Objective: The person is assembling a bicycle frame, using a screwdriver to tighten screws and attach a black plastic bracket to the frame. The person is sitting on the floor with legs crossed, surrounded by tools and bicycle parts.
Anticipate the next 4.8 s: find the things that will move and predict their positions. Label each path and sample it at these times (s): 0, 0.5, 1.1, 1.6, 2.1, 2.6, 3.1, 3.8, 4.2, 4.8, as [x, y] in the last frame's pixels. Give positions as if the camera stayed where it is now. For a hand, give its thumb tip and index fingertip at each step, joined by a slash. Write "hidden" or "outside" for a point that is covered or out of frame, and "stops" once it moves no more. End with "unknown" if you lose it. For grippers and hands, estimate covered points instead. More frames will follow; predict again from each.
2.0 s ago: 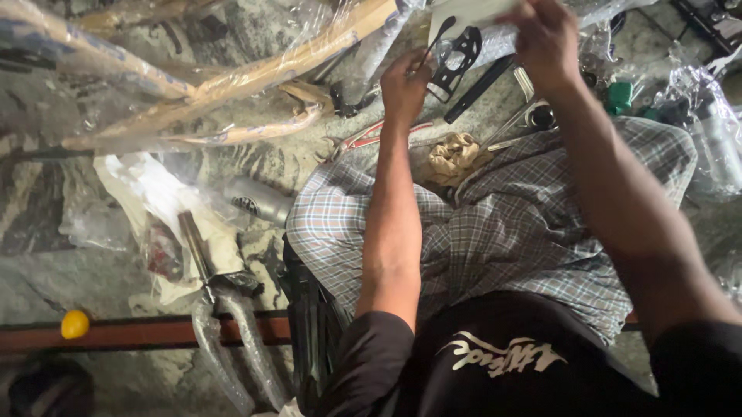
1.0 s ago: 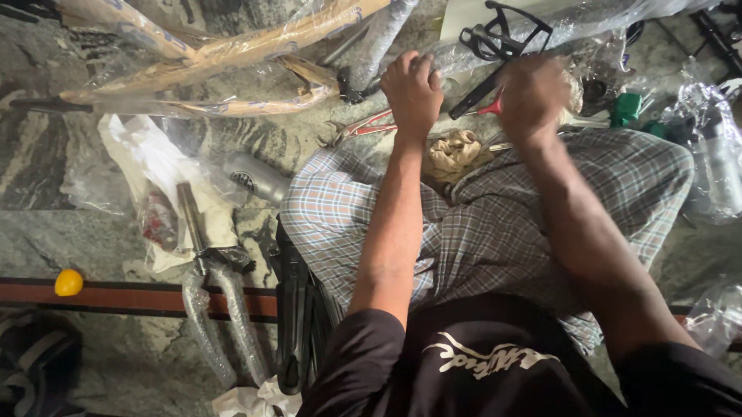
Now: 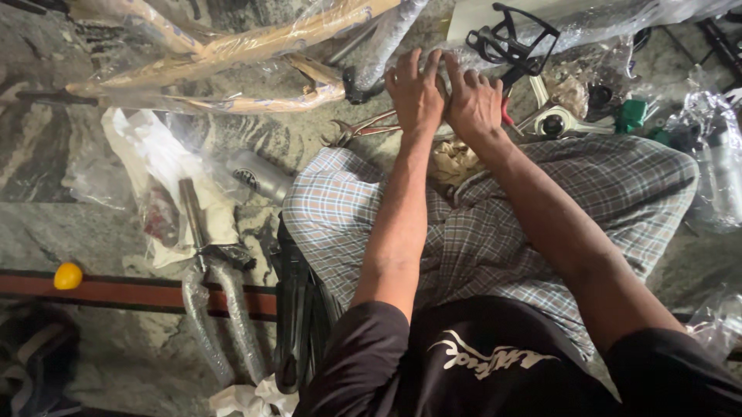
black plastic bottle cage bracket: [512, 42] [512, 37] [474, 50] [464, 46] [459, 45] [460, 50] [464, 38] stops
left hand: [435, 74]/[436, 51] [446, 69]/[441, 47] [444, 66]/[440, 45] [446, 75]/[432, 49] [449, 71]/[419, 41] [432, 78]/[418, 44] [414, 76]/[411, 47] [477, 114]/[490, 115] [433, 91]/[425, 83] [438, 59]/[433, 46]
right hand: [448, 88]/[451, 52] [520, 72]/[516, 64] [484, 74]/[484, 80] [458, 71]/[458, 77] [532, 100]/[525, 95] [546, 117]/[553, 119] [537, 134]/[541, 132] [476, 121]/[485, 112] [482, 107]/[488, 105] [481, 29]/[478, 27]

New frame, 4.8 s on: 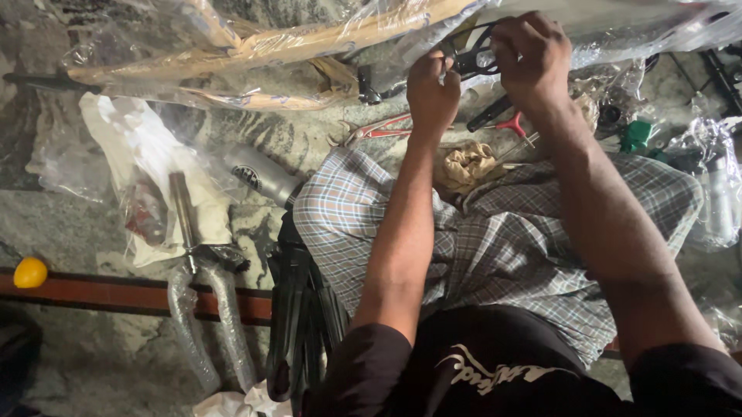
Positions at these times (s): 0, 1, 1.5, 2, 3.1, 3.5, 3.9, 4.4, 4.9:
black plastic bottle cage bracket: [478, 51] [480, 56] [499, 70] [481, 55] [478, 49] [480, 44] [476, 44] [478, 41] [473, 44]
left hand: [450, 68]/[446, 55] [443, 67]/[446, 56] [459, 83]/[461, 59] [444, 71]/[446, 64] [453, 69]/[444, 52] stops
right hand: [501, 43]/[499, 41] [506, 54]/[496, 57] [521, 46]/[518, 40] [518, 43]/[510, 36] [492, 53]/[483, 51] [470, 48]/[474, 39] [459, 53]/[462, 52] [469, 53]/[467, 48] [474, 55]/[472, 53]

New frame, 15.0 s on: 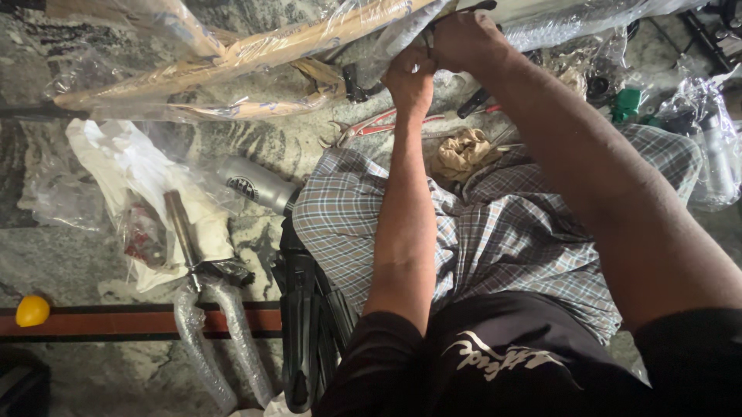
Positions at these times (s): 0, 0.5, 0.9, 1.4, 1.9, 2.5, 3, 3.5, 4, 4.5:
right hand: [443, 56]/[448, 42] [442, 52]/[449, 36] [442, 50]/[444, 32] [443, 51]/[448, 35] [442, 47]/[447, 35] [442, 47]/[447, 31] [443, 52]/[446, 38] [443, 58]/[450, 42] [440, 49]/[446, 37] [539, 60]/[538, 62]

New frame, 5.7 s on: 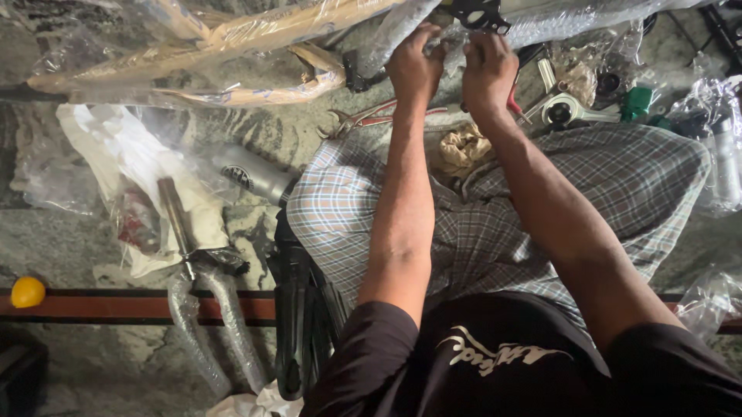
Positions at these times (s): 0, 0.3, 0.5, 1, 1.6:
left hand: [440, 46]/[437, 33] [439, 48]/[451, 33] [438, 51]/[455, 33] [447, 47]/[443, 31] [444, 45]/[437, 36]
right hand: [470, 47]/[472, 45] [465, 56]/[465, 51] [470, 58]/[470, 49] [453, 49]/[451, 38] [450, 45]/[453, 38]

